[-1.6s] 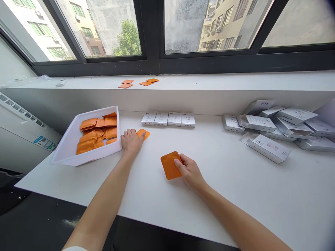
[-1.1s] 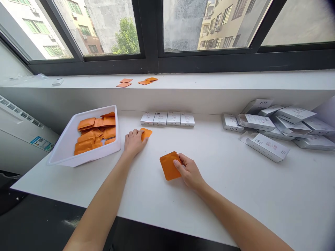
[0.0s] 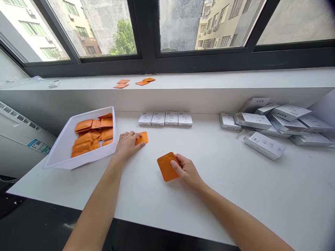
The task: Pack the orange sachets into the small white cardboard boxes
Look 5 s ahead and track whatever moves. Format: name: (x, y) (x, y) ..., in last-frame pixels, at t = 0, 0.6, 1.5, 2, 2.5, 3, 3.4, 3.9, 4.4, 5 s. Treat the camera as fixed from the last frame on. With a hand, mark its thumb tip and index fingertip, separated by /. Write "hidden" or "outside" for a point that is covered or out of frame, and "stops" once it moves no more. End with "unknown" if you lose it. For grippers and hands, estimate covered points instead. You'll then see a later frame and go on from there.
orange sachet: (168, 167) (168, 161) (166, 153) (142, 132) (142, 132) (142, 132) (142, 132) (142, 132) hidden hidden
orange sachet: hidden hidden hidden hidden hidden hidden (168, 152) (173, 155) (142, 125) (140, 129)
left hand: (143, 141)/(141, 135) (146, 143)/(149, 147) (168, 163)/(162, 150) (142, 136)/(139, 130) (115, 125)/(114, 127) (107, 133)/(102, 135) (153, 146)/(153, 150) (172, 160)/(169, 148) (151, 132)/(140, 125) (114, 122)/(110, 122)
right hand: (171, 161)/(170, 166) (173, 157)/(170, 159) (172, 160)/(165, 155) (166, 181)/(160, 184) (165, 180)/(161, 184) (166, 181)/(162, 186) (171, 166)/(166, 163) (171, 163)/(166, 153) (174, 167)/(170, 150) (167, 177)/(161, 169)

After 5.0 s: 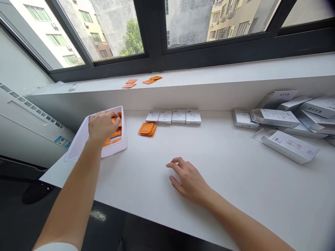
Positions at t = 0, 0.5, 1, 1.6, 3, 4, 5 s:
orange sachet: hidden hidden hidden (101, 128) (172, 171) (147, 128) (145, 129)
left hand: (122, 121)/(119, 121) (120, 131)/(116, 132) unknown
right hand: (172, 176)/(167, 168) (173, 175)/(167, 167) (173, 177)/(167, 168) (173, 176)/(167, 169) (178, 161)/(172, 162) (172, 177)/(165, 181) (171, 182)/(166, 185)

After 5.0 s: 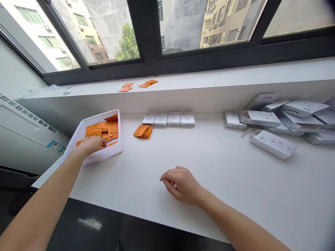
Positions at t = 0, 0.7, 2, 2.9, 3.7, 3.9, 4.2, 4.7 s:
orange sachet: hidden (158, 160) (165, 160) (140, 125) (135, 131) stops
orange sachet: hidden hidden hidden hidden hidden hidden (107, 120) (161, 162)
right hand: (167, 180)/(162, 184) (165, 174)/(161, 166) (166, 176)/(163, 162) (166, 181)/(160, 175) (167, 181)/(161, 179) (167, 181)/(162, 179) (166, 180)/(161, 178) (168, 166)/(165, 170)

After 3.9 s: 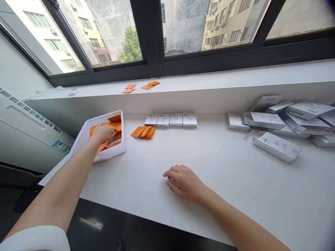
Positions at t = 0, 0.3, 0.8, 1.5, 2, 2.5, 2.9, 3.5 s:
orange sachet: hidden (111, 122) (163, 164) (162, 140) (161, 135) stops
left hand: (116, 132)/(113, 134) (103, 125)/(105, 126) (160, 157)/(160, 152) (163, 151)/(164, 142) (163, 144)/(165, 138) (152, 140)/(155, 134) (117, 134)/(112, 127) unknown
right hand: (169, 182)/(163, 180) (168, 182)/(163, 179) (170, 167)/(167, 172) (178, 158)/(173, 163) (172, 169)/(169, 175) (173, 170)/(169, 176) (169, 178)/(166, 183) (170, 173)/(167, 178)

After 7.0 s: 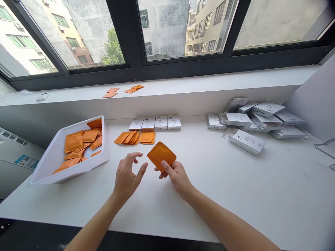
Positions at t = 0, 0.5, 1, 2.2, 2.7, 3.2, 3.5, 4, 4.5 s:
orange sachet: (162, 156) (153, 169) (151, 146) (145, 136) stops
orange sachet: hidden hidden hidden hidden hidden hidden hidden (87, 147) (148, 175)
left hand: (146, 163)/(144, 155) (146, 167)/(159, 164) (145, 149)/(150, 146) (89, 157)/(87, 155) (94, 154)/(95, 148) unknown
right hand: (161, 160)/(155, 165) (159, 163)/(157, 173) (163, 158)/(158, 162) (156, 180)/(152, 185) (156, 182)/(153, 187) (157, 184)/(154, 188) (157, 184)/(154, 188) (156, 184)/(155, 189) (160, 167)/(151, 179)

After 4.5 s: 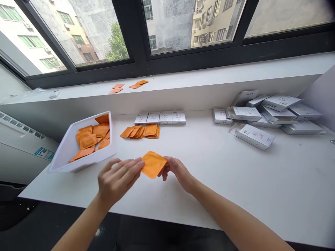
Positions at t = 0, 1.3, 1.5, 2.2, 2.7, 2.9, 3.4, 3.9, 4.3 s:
orange sachet: (153, 165) (157, 158) (160, 161) (150, 127) stops
orange sachet: hidden hidden hidden hidden hidden hidden (82, 137) (165, 153) (158, 160)
left hand: (132, 166)/(140, 161) (155, 162)/(151, 155) (164, 173)/(156, 153) (156, 130)/(147, 128) (106, 123)/(100, 125) unknown
right hand: (165, 158)/(156, 169) (164, 156)/(164, 151) (165, 155)/(163, 151) (161, 167)/(157, 172) (160, 172)/(156, 176) (158, 177)/(154, 182) (159, 173)/(155, 176) (166, 152)/(163, 158) (160, 161)/(159, 166)

